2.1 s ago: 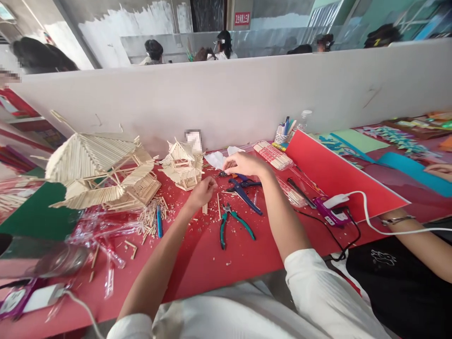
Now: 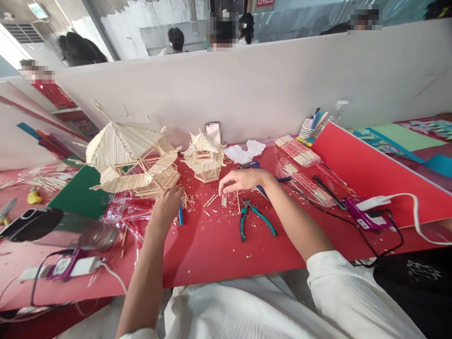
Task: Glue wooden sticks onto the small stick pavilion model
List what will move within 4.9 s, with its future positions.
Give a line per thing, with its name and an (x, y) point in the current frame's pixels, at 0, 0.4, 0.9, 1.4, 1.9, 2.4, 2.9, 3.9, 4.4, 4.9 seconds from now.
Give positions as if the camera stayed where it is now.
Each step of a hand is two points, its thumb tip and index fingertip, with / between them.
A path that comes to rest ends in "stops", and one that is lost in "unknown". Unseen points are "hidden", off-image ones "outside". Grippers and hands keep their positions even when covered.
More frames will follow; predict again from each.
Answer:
blue-handled cutters: (263, 190) (263, 190) (263, 190) (263, 190) (263, 190) (263, 190) (263, 190) (262, 186) (244, 185) (216, 190)
short wooden stick: (213, 201) (213, 201) (213, 200) (218, 189) (217, 192) (216, 194) (216, 194) (216, 194) (213, 194) (212, 198)
left hand: (172, 199)/(184, 195) (198, 195)/(198, 195) (207, 202)/(209, 204) (218, 194)/(216, 194) (216, 197)/(218, 192) (217, 198)/(218, 190) (217, 199)/(219, 193) (217, 197)/(217, 200) (218, 199)/(216, 185) (220, 208)/(215, 186)
right hand: (224, 195)/(221, 199) (232, 191)/(233, 194) (235, 186)/(238, 190) (221, 188)/(219, 187) (220, 190)/(217, 190) (220, 191)/(216, 193) (222, 194)/(219, 195) (265, 193)/(266, 181) (254, 187)/(246, 182) (230, 191)/(226, 191)

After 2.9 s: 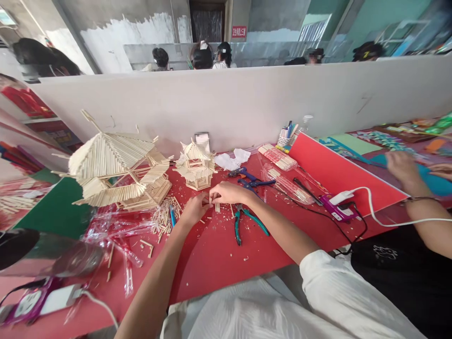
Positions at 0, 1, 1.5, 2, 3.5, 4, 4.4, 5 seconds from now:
blue-handled cutters: (251, 186) (252, 189) (239, 188) (219, 195) (212, 196) stops
left hand: (211, 206)/(212, 200) (211, 204)/(211, 207) (212, 206)/(209, 193) (215, 214)/(209, 193) (210, 211)/(205, 194) stops
right hand: (215, 201)/(213, 201) (255, 197)/(255, 186) (245, 191)/(237, 187) (224, 197)/(219, 197) (219, 198)/(222, 198) stops

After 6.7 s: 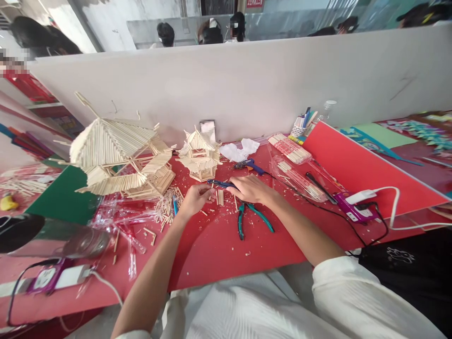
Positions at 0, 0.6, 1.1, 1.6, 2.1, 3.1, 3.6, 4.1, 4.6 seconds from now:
blue-handled cutters: (225, 186) (195, 194) (187, 198) (189, 196) (214, 192) (257, 184) (263, 183) stops
right hand: (228, 188)/(233, 187) (194, 195)/(213, 204) (186, 197)/(206, 209) (187, 195)/(206, 208) (214, 193)/(229, 197) (252, 184)/(256, 177) (221, 204)/(222, 192) (218, 206)/(217, 194) (225, 201)/(224, 197)

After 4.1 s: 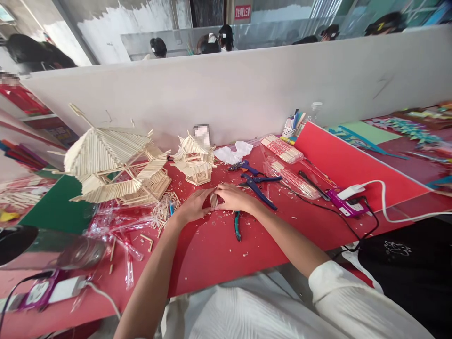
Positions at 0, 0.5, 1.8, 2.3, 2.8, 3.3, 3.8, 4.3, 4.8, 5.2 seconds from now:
bunch of short wooden sticks: (214, 201) (215, 201) (214, 202) (214, 202) (214, 202) (212, 198) (209, 196) (206, 194) (212, 191) (215, 194)
left hand: (214, 209)/(216, 189) (215, 209)/(217, 189) (180, 194)/(183, 196) (207, 204)/(213, 204) (206, 205)/(218, 201) (216, 200)/(212, 195) (203, 201)/(205, 200) (202, 203)/(207, 200) (215, 194)/(213, 179) (218, 198)/(216, 177)
right hand: (215, 209)/(214, 197) (221, 203)/(221, 200) (225, 200)/(224, 201) (225, 201)/(223, 205) (233, 194)/(231, 198) (230, 186)/(226, 188) (228, 188)/(225, 191) (225, 189)/(221, 190) (214, 192)/(211, 186) (212, 194)/(216, 197)

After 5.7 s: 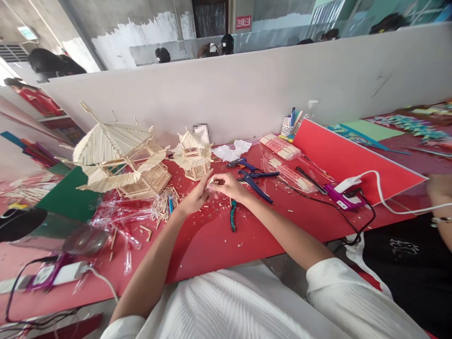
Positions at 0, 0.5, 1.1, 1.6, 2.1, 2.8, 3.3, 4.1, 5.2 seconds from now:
bunch of short wooden sticks: (210, 187) (218, 187) (235, 168) stops
left hand: (212, 189)/(213, 171) (219, 195)/(220, 172) (201, 211)/(208, 208) (200, 206)/(206, 210) (203, 204)/(207, 204) (209, 207)/(212, 207) (214, 210)/(234, 208) (221, 209)/(230, 209) (220, 206)/(228, 208)
right hand: (207, 186)/(210, 189) (204, 187)/(200, 200) (231, 158)/(219, 171) (230, 161)/(220, 174) stops

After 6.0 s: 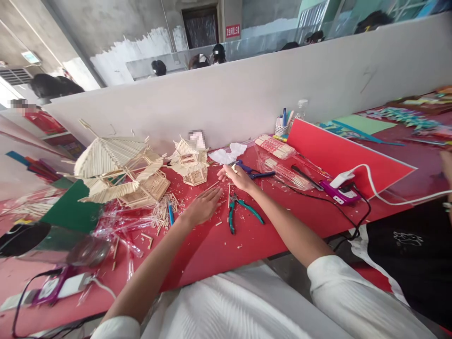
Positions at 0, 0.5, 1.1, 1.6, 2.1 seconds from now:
left hand: (219, 203)/(223, 190) (213, 207)/(221, 196) (229, 197)/(228, 186) (190, 202)/(192, 191) (201, 197)/(203, 190)

